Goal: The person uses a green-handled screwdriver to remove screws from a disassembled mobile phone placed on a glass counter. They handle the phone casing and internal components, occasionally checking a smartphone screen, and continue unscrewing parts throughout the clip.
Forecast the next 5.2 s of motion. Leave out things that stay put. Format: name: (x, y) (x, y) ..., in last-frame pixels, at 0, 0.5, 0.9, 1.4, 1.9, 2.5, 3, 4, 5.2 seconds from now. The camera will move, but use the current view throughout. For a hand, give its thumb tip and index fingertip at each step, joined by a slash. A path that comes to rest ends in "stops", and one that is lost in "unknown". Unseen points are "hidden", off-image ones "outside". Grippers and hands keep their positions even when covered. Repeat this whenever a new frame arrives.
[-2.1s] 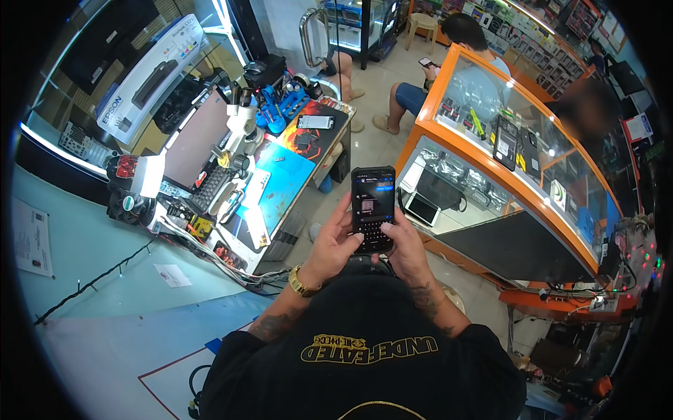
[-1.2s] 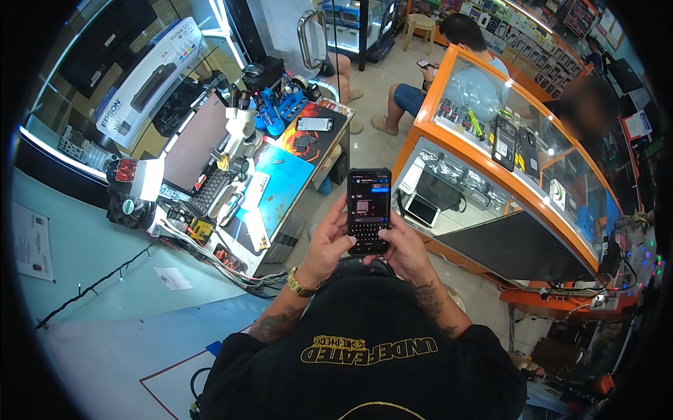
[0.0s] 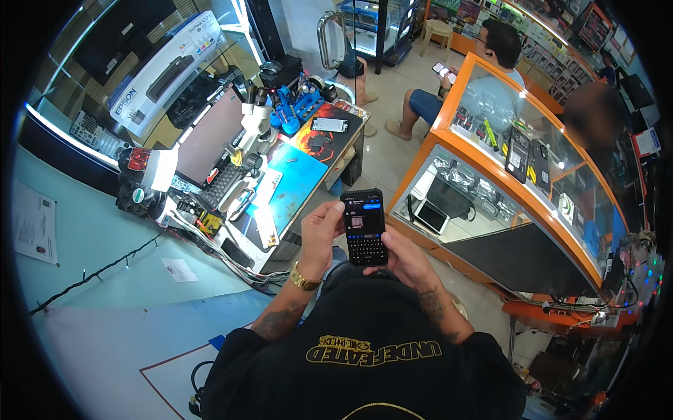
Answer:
black smartphone with lit screen: (365, 227) (373, 223) (374, 224) (374, 218) (346, 226) (407, 186) (459, 126) (469, 113) (466, 115)
green-handled screwdriver: (489, 132) (489, 132) (489, 132) (489, 132) (489, 132) (489, 132) (489, 132) (559, 137) (565, 155)
disassembled phone with exposed internals: (517, 154) (517, 154) (517, 154) (517, 154) (517, 154) (517, 154) (517, 154) (517, 154) (540, 141)
left hand: (337, 204)/(347, 203) (335, 203)/(346, 187) (335, 205)/(348, 188) (341, 207)/(347, 185) (353, 231)/(343, 197) (406, 209)/(409, 159) (455, 143)/(441, 107) (462, 128)/(458, 97) (518, 159)/(524, 137)
right hand: (384, 232)/(364, 226) (397, 226)/(371, 217) (400, 222)/(370, 217) (370, 253)/(372, 209) (342, 258)/(341, 219) (489, 174)/(498, 145) (502, 141)/(504, 143) (562, 143)/(561, 138) (563, 151)/(568, 135)

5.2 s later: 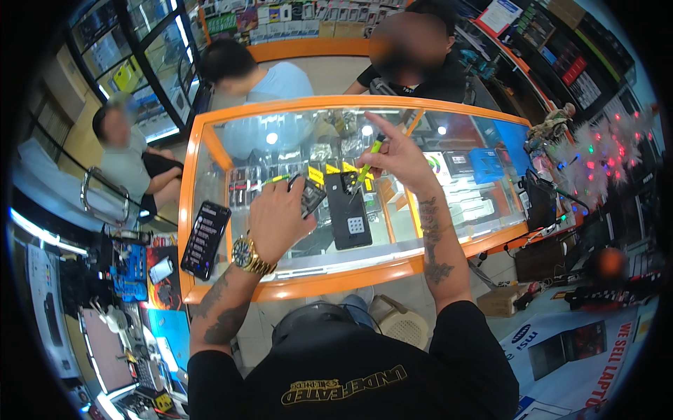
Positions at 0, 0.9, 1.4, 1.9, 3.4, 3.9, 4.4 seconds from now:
green-handled screwdriver: (369, 161) (375, 163) (374, 157) (373, 156) (353, 151) stops
disassembled phone with exposed internals: (303, 199) (288, 227) (276, 223) stops
left hand: (306, 218)/(299, 181) (313, 193)/(316, 181) (346, 210)/(339, 199) (340, 210)/(338, 205) (307, 153)/(314, 161) (300, 153)/(306, 159) (297, 152)/(304, 159)
right hand: (363, 157)/(365, 119) (370, 158)/(363, 124) (368, 149)/(363, 122) (365, 149)/(361, 121) (368, 146)/(380, 115) (362, 151)/(372, 120) (363, 150)/(372, 121)

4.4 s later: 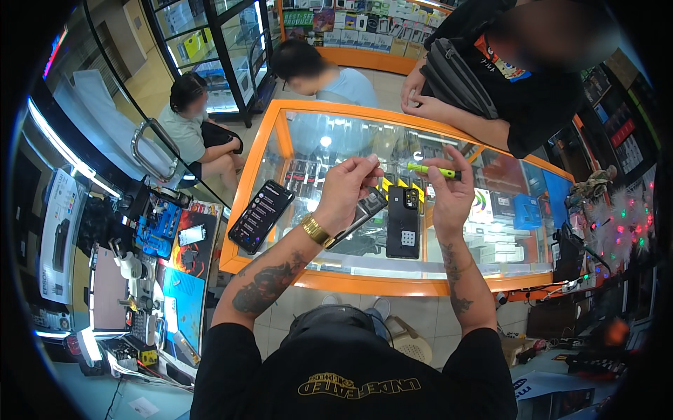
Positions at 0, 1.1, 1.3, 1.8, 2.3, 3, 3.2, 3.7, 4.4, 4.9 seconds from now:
green-handled screwdriver: (424, 170) (428, 172) (428, 172) (429, 172) (431, 172) (398, 199) (399, 199) (387, 199) stops
left hand: (372, 158)/(376, 166) (371, 158)/(378, 168) (371, 158)/(378, 168) (375, 162)/(380, 172) (369, 161)/(363, 169) (366, 228)/(362, 200) (365, 228)/(362, 200) (366, 228)/(362, 199) (367, 225)/(364, 194) (366, 226)/(359, 181)
right hand: (432, 170)/(445, 146) (432, 173)/(448, 147) (433, 173)/(449, 146) (434, 171)/(450, 146) (438, 167)/(449, 140) (398, 196)/(391, 169) (397, 196)/(392, 170) (386, 193)/(381, 180) stops

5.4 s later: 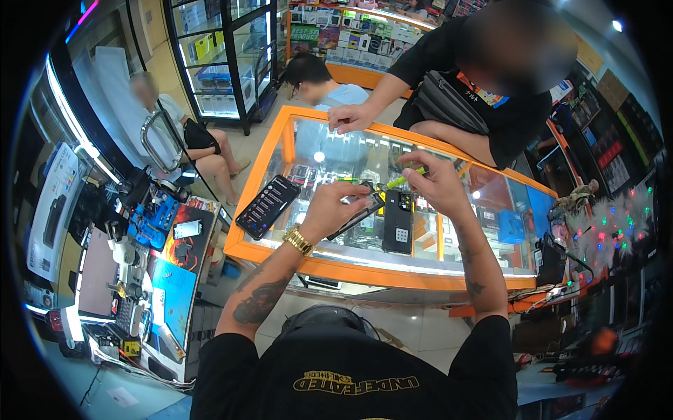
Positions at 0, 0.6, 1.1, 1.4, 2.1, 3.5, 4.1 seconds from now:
left hand: (368, 203)/(366, 191) (357, 187)/(359, 182) (361, 187)/(365, 182) (360, 186)/(364, 182) (365, 195)/(364, 188) (368, 202)/(365, 199) (368, 203)/(365, 198)
right hand: (405, 174)/(401, 164) (413, 167)/(408, 156) (417, 169)/(411, 156) (416, 168)/(411, 154) (413, 173)/(408, 158) (404, 181)/(400, 164) (405, 183)/(399, 165)

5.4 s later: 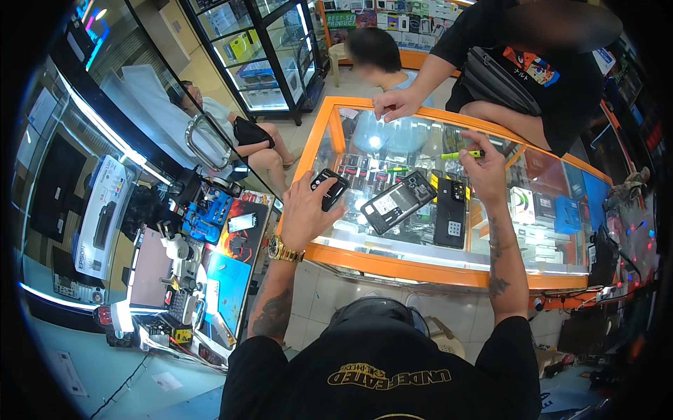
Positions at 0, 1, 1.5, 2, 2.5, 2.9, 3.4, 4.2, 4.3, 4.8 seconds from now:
black smartphone with lit screen: (321, 197) (350, 276) (369, 311) (350, 246) (353, 240) (351, 241) (345, 243) (386, 262) (384, 261) (378, 252)
green-handled screwdriver: (455, 155) (462, 158) (477, 149) (478, 150) (478, 151) (488, 147) (458, 199) (394, 173) (405, 171) (435, 183)
left hand: (340, 210)/(328, 176) (355, 271)/(346, 238) (361, 352)/(373, 289) (366, 294)/(357, 238) (373, 287)/(368, 240) (371, 278)/(364, 242) (357, 257)/(357, 242) (351, 252)/(397, 250) (350, 251)/(396, 248) (341, 240)/(393, 235)
right hand: (462, 153)/(461, 134) (469, 157)/(466, 140) (488, 150)/(486, 136) (486, 151)/(484, 138) (487, 150)/(485, 138) (497, 155)/(495, 142) (480, 216)/(471, 199) (381, 232)/(396, 188) (387, 232)/(405, 186) (404, 248)/(433, 202)

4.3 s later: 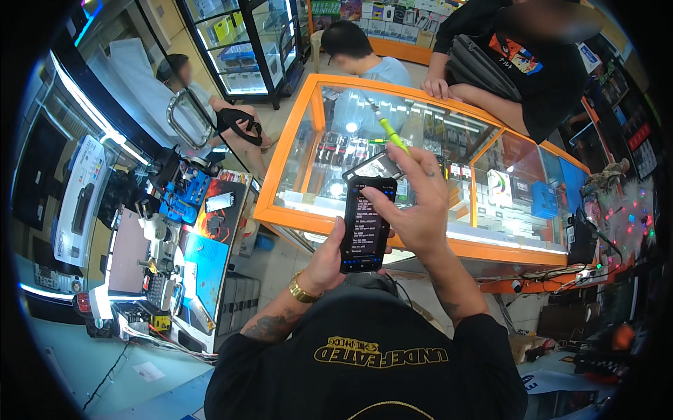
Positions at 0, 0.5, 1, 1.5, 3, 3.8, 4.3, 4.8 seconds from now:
black smartphone with lit screen: (367, 225) (362, 214) (360, 212) (353, 210) (349, 205) (372, 222) (322, 204) (294, 192)
green-handled screwdriver: (390, 131) (419, 143) (421, 145) (415, 160) (458, 140) (431, 109) (474, 141) (443, 156)
left hand: (333, 215)/(378, 214) (325, 203)/(376, 200) (323, 201)/(372, 196) (314, 201)/(367, 193) (308, 195)/(366, 190) (335, 213)/(384, 211) (295, 187)/(331, 194) (280, 175)/(288, 194)
right hand: (372, 191)/(391, 144) (389, 207)/(418, 161) (377, 217)/(415, 161) (373, 234)/(408, 179) (393, 217)/(445, 164) (375, 189)/(424, 125) (476, 167)/(481, 145) (446, 156)/(447, 153)

